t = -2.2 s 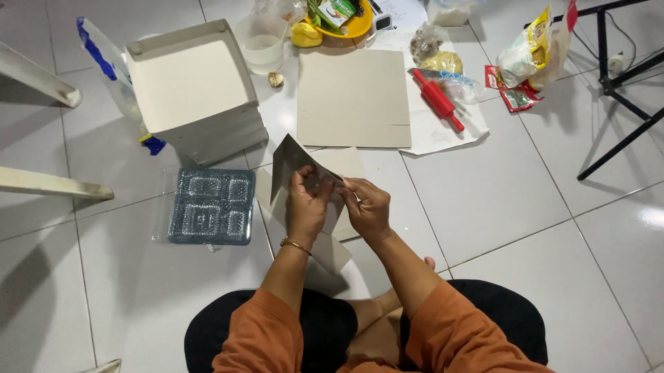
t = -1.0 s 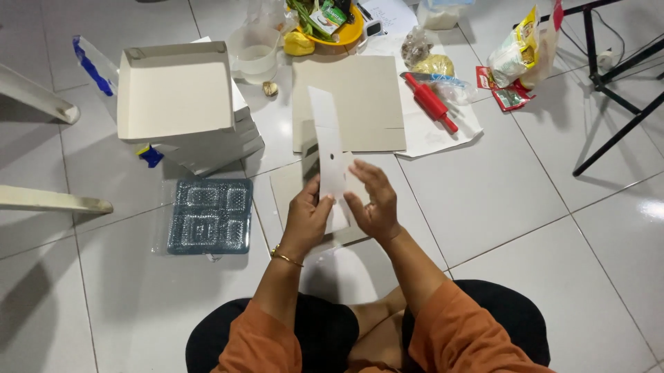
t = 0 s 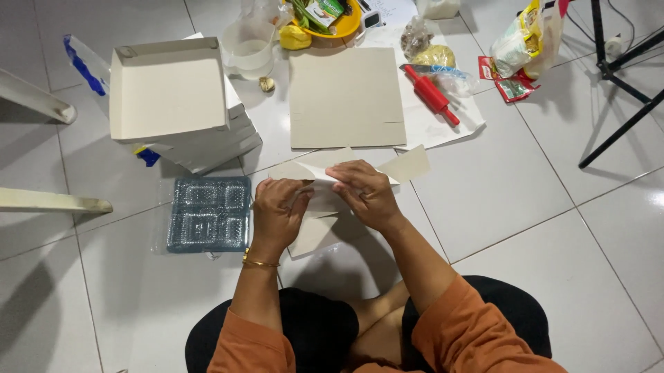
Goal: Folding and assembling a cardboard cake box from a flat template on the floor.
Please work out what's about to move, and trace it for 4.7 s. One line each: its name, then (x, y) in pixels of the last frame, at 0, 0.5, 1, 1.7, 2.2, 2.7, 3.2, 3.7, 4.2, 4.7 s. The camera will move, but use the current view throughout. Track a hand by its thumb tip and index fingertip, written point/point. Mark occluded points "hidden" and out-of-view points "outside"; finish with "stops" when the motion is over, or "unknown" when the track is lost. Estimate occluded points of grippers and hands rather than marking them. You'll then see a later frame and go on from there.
white and grey cardboard cake box template: (332, 186) (333, 187) (328, 186) (333, 175) (333, 170) (333, 178) (333, 178) (327, 164) (342, 177) (338, 168)
left hand: (310, 192)/(314, 189) (317, 187)/(318, 184) (278, 176)/(280, 180) (255, 168)/(244, 163) (337, 187)/(314, 158) (332, 192)/(333, 175) (337, 194)/(342, 186) (261, 179)/(277, 185) (328, 192)/(292, 153) (326, 190)/(325, 183)
right hand: (332, 185)/(328, 173) (322, 188)/(318, 183) (337, 188)/(355, 140) (391, 148)/(390, 137) (348, 173)/(348, 165) (343, 181)/(346, 159) (341, 184)/(340, 186) (424, 143)/(447, 107) (381, 164)/(389, 155) (330, 189)/(337, 148)

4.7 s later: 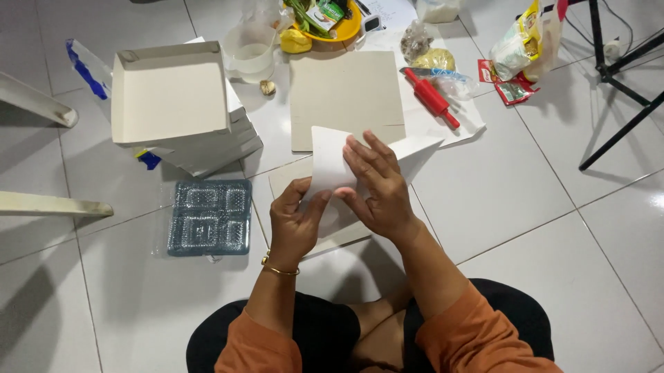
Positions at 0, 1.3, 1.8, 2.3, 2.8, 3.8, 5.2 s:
white and grey cardboard cake box template: (340, 171) (336, 179) (342, 189) (336, 195) (339, 180) (317, 162) (298, 160)
left hand: (329, 193)/(327, 186) (319, 191)/(319, 185) (301, 211)/(301, 208) (302, 219)/(304, 217) (298, 203)/(302, 196) (331, 214)/(330, 213) (331, 210)/(329, 206)
right hand: (333, 192)/(340, 151) (335, 190)/(338, 184) (310, 232)/(314, 215) (339, 218)/(337, 194) (341, 200)/(339, 197) (351, 192)/(353, 176) (339, 205)/(337, 185)

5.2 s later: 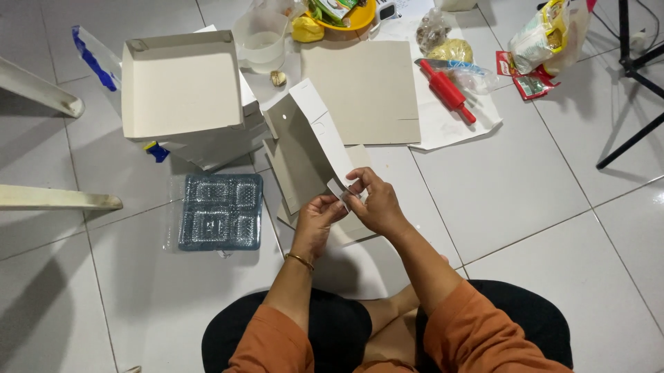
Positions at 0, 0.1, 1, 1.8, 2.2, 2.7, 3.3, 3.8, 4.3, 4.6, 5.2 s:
white and grey cardboard cake box template: (308, 153) (309, 154) (310, 154) (309, 159) (308, 158) (309, 157) (318, 156) (305, 165) (314, 161) (345, 159) (343, 147)
left hand: (340, 204)/(337, 200) (339, 204)/(336, 201) (342, 193)/(339, 190) (350, 197)/(348, 185) (349, 202)/(347, 184) (346, 200)/(341, 189) (346, 199)/(350, 196) (343, 188)/(342, 194) (342, 187)/(346, 186) (375, 229)/(359, 227) (328, 148)/(346, 139)
right hand: (349, 199)/(348, 179) (349, 200)/(347, 179) (353, 191)/(352, 172) (356, 192)/(354, 179) (356, 196)/(352, 188) (354, 196)/(351, 193) (359, 196)/(360, 192) (347, 206)/(348, 195) (341, 202)/(361, 166) (368, 165)/(395, 136) (338, 198)/(383, 149)

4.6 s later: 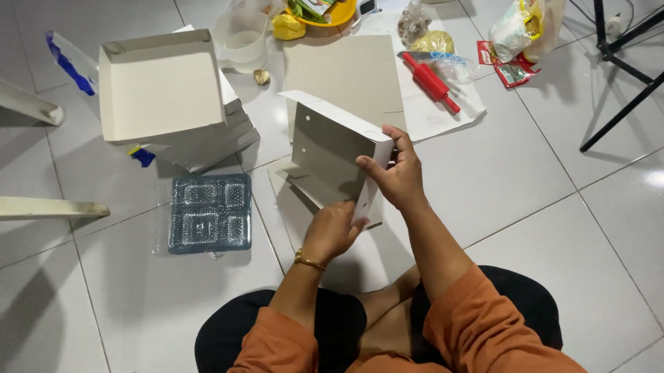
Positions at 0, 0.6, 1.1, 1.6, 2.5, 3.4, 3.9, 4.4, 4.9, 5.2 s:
white and grey cardboard cake box template: (334, 153) (331, 141) (316, 163) (318, 172) (319, 160) (320, 163) (322, 164) (323, 166) (319, 168) (318, 167)
left hand: (367, 222)/(351, 222) (316, 141)/(334, 132) (330, 180)/(327, 170) (293, 168)/(307, 172) (318, 184)/(319, 172) (343, 185)/(345, 182) (350, 189)/(346, 186) (344, 186)/(350, 189) (338, 186)/(345, 191) (338, 184)/(344, 186)
right hand: (358, 158)/(384, 128) (327, 192)/(371, 141) (320, 195)/(338, 158) (340, 192)/(347, 174) (360, 161)/(353, 163) (351, 173)/(350, 173) (355, 172)/(355, 172) (351, 175)/(357, 175) (353, 175)/(349, 174) (348, 179)/(350, 178)

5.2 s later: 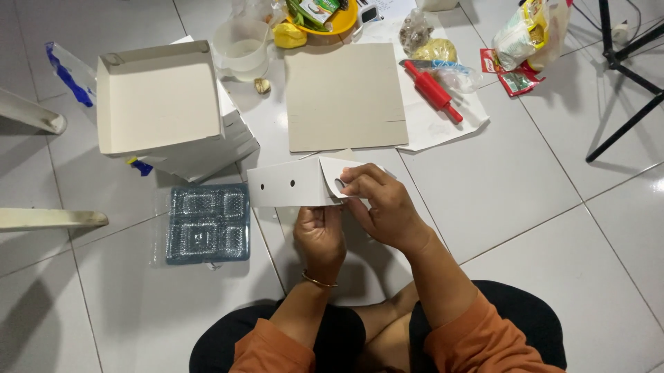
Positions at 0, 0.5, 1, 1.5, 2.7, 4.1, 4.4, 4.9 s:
white and grey cardboard cake box template: (313, 183) (312, 184) (305, 169) (307, 175) (328, 172) (303, 180) (303, 179) (292, 165)
left hand: (335, 200)/(341, 201) (327, 205)/(326, 196) (318, 176)/(319, 185) (324, 185)/(331, 180) (291, 168)/(299, 177) (310, 177)/(306, 182) (318, 185)/(315, 182) (320, 180)/(323, 181)
right hand: (344, 196)/(346, 195) (339, 203)/(341, 202) (328, 179)/(332, 178) (333, 178)/(334, 178) (336, 211)/(355, 147) (346, 222)/(357, 178) (351, 197)/(352, 189) (325, 226)/(339, 195)

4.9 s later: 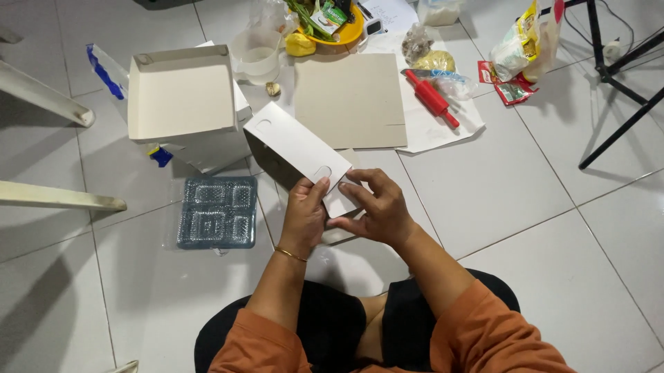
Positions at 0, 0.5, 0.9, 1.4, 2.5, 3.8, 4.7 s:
white and grey cardboard cake box template: (299, 161) (305, 157) (318, 205) (298, 178) (316, 172) (309, 173) (310, 177)
left hand: (325, 177)/(327, 179) (340, 187)/(343, 190) (356, 206)/(357, 194) (321, 179)/(328, 186) (337, 190)/(331, 195) (332, 195)/(332, 187) (336, 197)/(336, 189)
right hand: (327, 218)/(342, 190) (341, 186)/(345, 178) (355, 179)/(357, 182) (349, 184)/(349, 188) (353, 198)/(354, 202) (346, 193)/(349, 194) (347, 190)/(351, 195)

